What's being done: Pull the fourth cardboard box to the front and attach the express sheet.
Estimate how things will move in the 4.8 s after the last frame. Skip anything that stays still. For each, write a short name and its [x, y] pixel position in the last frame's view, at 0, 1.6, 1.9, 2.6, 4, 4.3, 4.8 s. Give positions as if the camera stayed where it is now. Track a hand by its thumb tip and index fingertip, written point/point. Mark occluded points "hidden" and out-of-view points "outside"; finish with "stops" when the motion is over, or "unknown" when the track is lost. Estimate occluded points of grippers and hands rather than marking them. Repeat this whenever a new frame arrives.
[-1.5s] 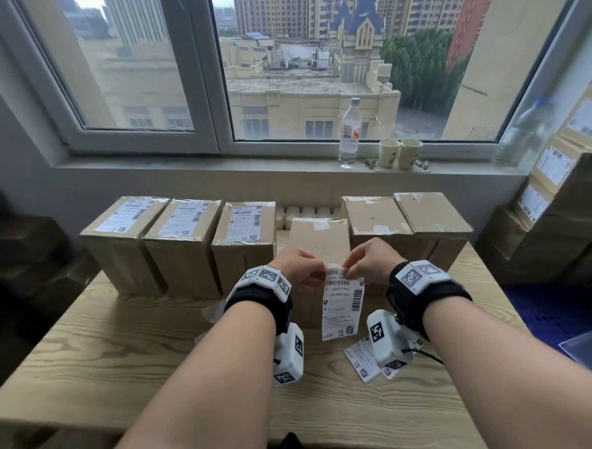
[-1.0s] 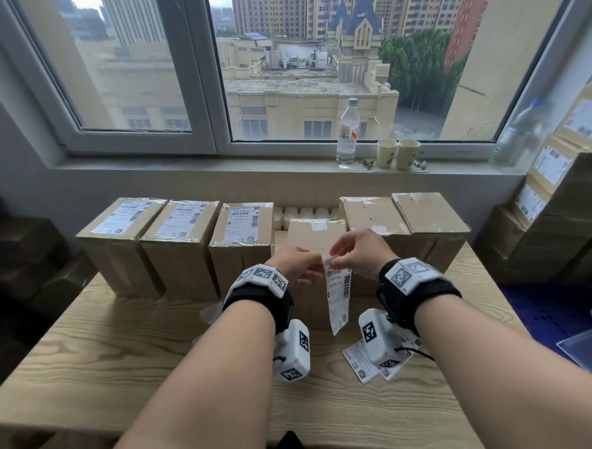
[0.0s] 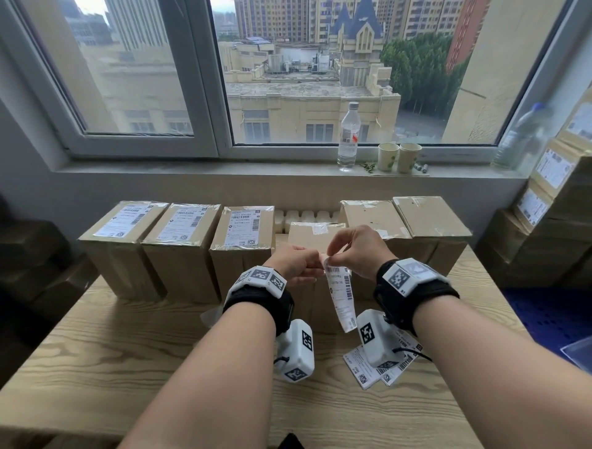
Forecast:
white printed shipping label: [341, 294] [246, 267] [243, 274] [269, 246] [319, 243] [320, 245] [319, 250]
white label backing paper: hidden hidden [223, 329] hidden [206, 324] stops
right hand: [328, 263]/[329, 257] [257, 239]/[256, 236] [248, 246]/[249, 245] [268, 217]/[268, 213] [328, 254]/[327, 238] [323, 260]/[325, 239] [330, 271]/[328, 231]

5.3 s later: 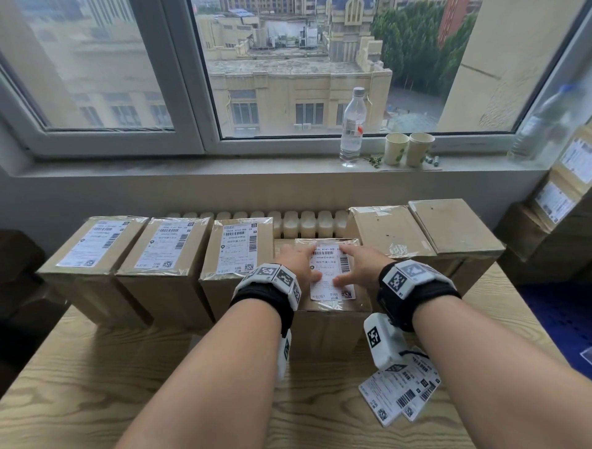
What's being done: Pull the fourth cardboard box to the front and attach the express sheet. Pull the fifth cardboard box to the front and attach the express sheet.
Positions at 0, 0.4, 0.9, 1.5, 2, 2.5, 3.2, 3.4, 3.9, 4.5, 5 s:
taped cardboard box: [328, 304] [328, 304] [331, 305] [322, 292] [311, 260] [310, 251] [309, 258] stops
taped cardboard box: [392, 248] [392, 248] [392, 248] [392, 248] [392, 248] [392, 248] [392, 248] [397, 265] [403, 284] [414, 350] [332, 371]
white printed shipping label: [331, 271] [331, 272] [331, 270] [323, 259] [312, 233] [312, 224] [309, 234] stops
left hand: [321, 273]/[314, 242] [317, 273]/[310, 247] [310, 291]/[299, 277] [311, 287]/[292, 253] [293, 255]/[286, 240] [313, 244]/[315, 234] [383, 253]/[359, 236] [378, 265]/[357, 249] [384, 278]/[381, 274] [377, 281]/[356, 284] [301, 320]/[287, 326]
right hand: [331, 283]/[340, 243] [336, 276]/[343, 253] [355, 293]/[367, 301] [340, 280]/[352, 289] [334, 259]/[341, 262] [365, 243]/[358, 247] [442, 255]/[445, 260] [434, 262]/[443, 263] [436, 269]/[443, 284] [455, 283]/[462, 304] [372, 340]/[378, 348]

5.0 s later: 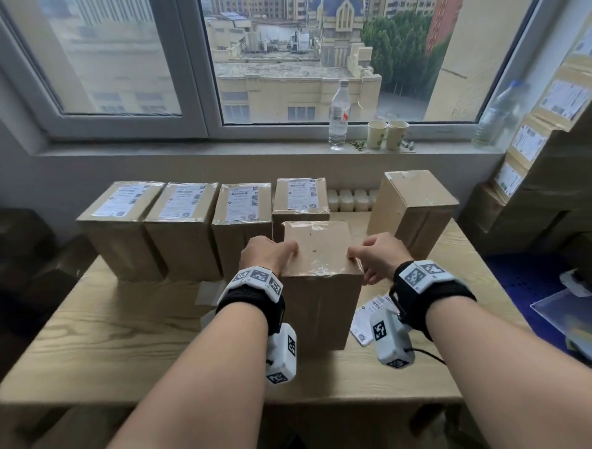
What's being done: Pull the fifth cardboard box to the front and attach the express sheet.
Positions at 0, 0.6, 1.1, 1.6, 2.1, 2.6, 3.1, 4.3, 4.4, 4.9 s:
taped cardboard box: [319, 282] [310, 295] [308, 283] stops
white printed shipping label: [368, 323] [368, 323] [368, 323] [368, 323] [379, 320] [381, 322] [383, 313] [403, 264] stops
left hand: [296, 243]/[285, 251] [292, 262]/[276, 257] [338, 238]/[341, 236] [379, 275]/[380, 276] [365, 311]/[362, 298] [361, 306]/[362, 306] [377, 296]/[373, 291] [394, 234]/[390, 239] stops
right hand: [349, 255]/[353, 261] [340, 273]/[347, 280] [380, 263]/[382, 270] [417, 289]/[416, 291] [391, 316]/[397, 309] [389, 320]/[397, 311] [396, 304]/[398, 301] [397, 241]/[400, 240] [396, 240]/[398, 239] [393, 239]/[395, 239]

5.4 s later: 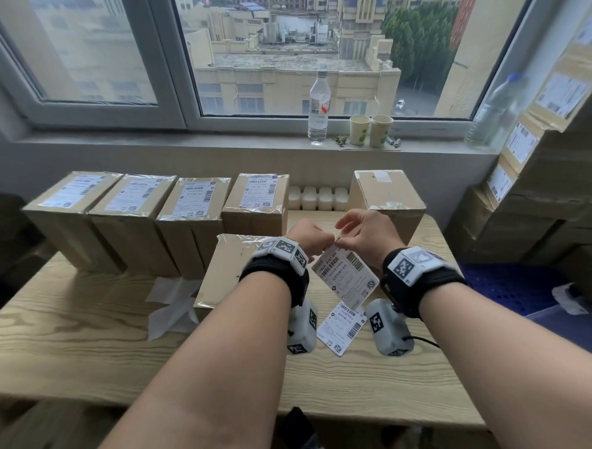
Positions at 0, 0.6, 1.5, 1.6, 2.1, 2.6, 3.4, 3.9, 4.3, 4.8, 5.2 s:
white printed shipping label: [346, 275] [351, 265] [284, 214] [264, 210] [224, 206] [225, 222] [239, 240] [246, 265] [246, 263] [247, 265] [251, 264]
white label backing paper: hidden hidden [274, 242] [251, 220] [196, 264] [208, 293] [183, 290] [167, 288] stops
left hand: [331, 240]/[333, 247] [328, 244]/[330, 238] [253, 210]/[253, 209] [226, 214]/[225, 216] [140, 273]/[147, 275] [155, 270]/[154, 275] [229, 241]/[228, 240] [232, 262]/[224, 250] [235, 260]/[222, 250] [240, 265]/[225, 257] [247, 244]/[232, 229]
right hand: [334, 241]/[336, 231] [333, 238]/[332, 238] [309, 200]/[309, 199] [295, 198]/[295, 195] [264, 204]/[260, 195] [261, 213]/[257, 203] [264, 220]/[264, 204] [267, 259]/[273, 235] [268, 252]/[275, 235] [263, 257]/[274, 239] [261, 234]/[285, 225]

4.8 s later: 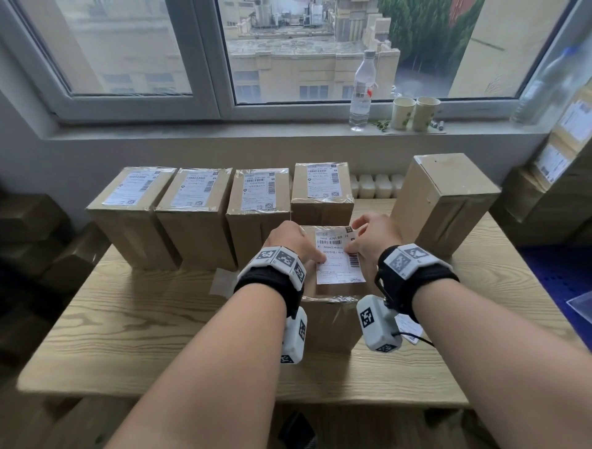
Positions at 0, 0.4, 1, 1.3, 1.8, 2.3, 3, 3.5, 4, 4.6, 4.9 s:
taped cardboard box: [333, 294] [333, 294] [333, 294] [333, 294] [333, 294] [340, 293] [344, 292] [402, 267] [406, 208] [388, 206] [387, 209]
white printed shipping label: [338, 256] [337, 256] [336, 262] [336, 263] [337, 258] [342, 260] [347, 253] [410, 222] [408, 182] [388, 185] [386, 188]
left hand: [328, 257]/[311, 249] [328, 236]/[307, 220] [322, 228]/[304, 229] [324, 230]/[304, 229] [317, 250]/[294, 235] [349, 298]/[316, 256] [327, 269]/[320, 264] [386, 224]/[376, 228] [384, 208]/[384, 190] [364, 201]/[358, 193] [360, 199]/[357, 193]
right hand: [345, 248]/[353, 229] [343, 225]/[362, 215] [342, 227]/[345, 230] [343, 229]/[346, 230] [348, 243]/[364, 239] [346, 290]/[358, 276] [359, 263]/[375, 266] [423, 216]/[447, 231] [434, 200]/[428, 196] [413, 202]/[405, 198] [409, 206]/[405, 200]

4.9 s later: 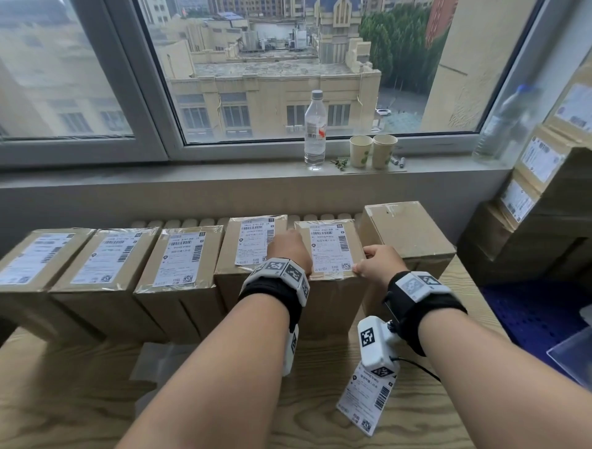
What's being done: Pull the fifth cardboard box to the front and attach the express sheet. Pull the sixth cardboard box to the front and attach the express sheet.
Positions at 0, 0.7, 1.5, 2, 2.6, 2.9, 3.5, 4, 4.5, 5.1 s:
taped cardboard box: [407, 248] [399, 256] [425, 286] [427, 354] [305, 368] [286, 367] [285, 361] [279, 362] stops
white printed shipping label: [367, 396] [367, 396] [367, 396] [367, 396] [367, 396] [367, 396] [367, 396] [367, 396] [350, 397] [364, 408]
left hand: [300, 263]/[298, 255] [367, 239]/[365, 239] [407, 238]/[400, 253] [398, 285]/[394, 300] [266, 337]/[263, 338] [250, 351]/[241, 335] [259, 321]/[229, 305] [265, 335]/[262, 330] [252, 330]/[261, 336] [254, 326]/[247, 341]
right hand: [355, 270]/[353, 261] [425, 233]/[420, 225] [466, 234]/[470, 257] [475, 276]/[480, 294] [324, 352]/[324, 347] [309, 357]/[302, 331] [350, 347]/[347, 353] [355, 376]/[357, 367] [365, 379]/[369, 356] [364, 374]/[362, 378]

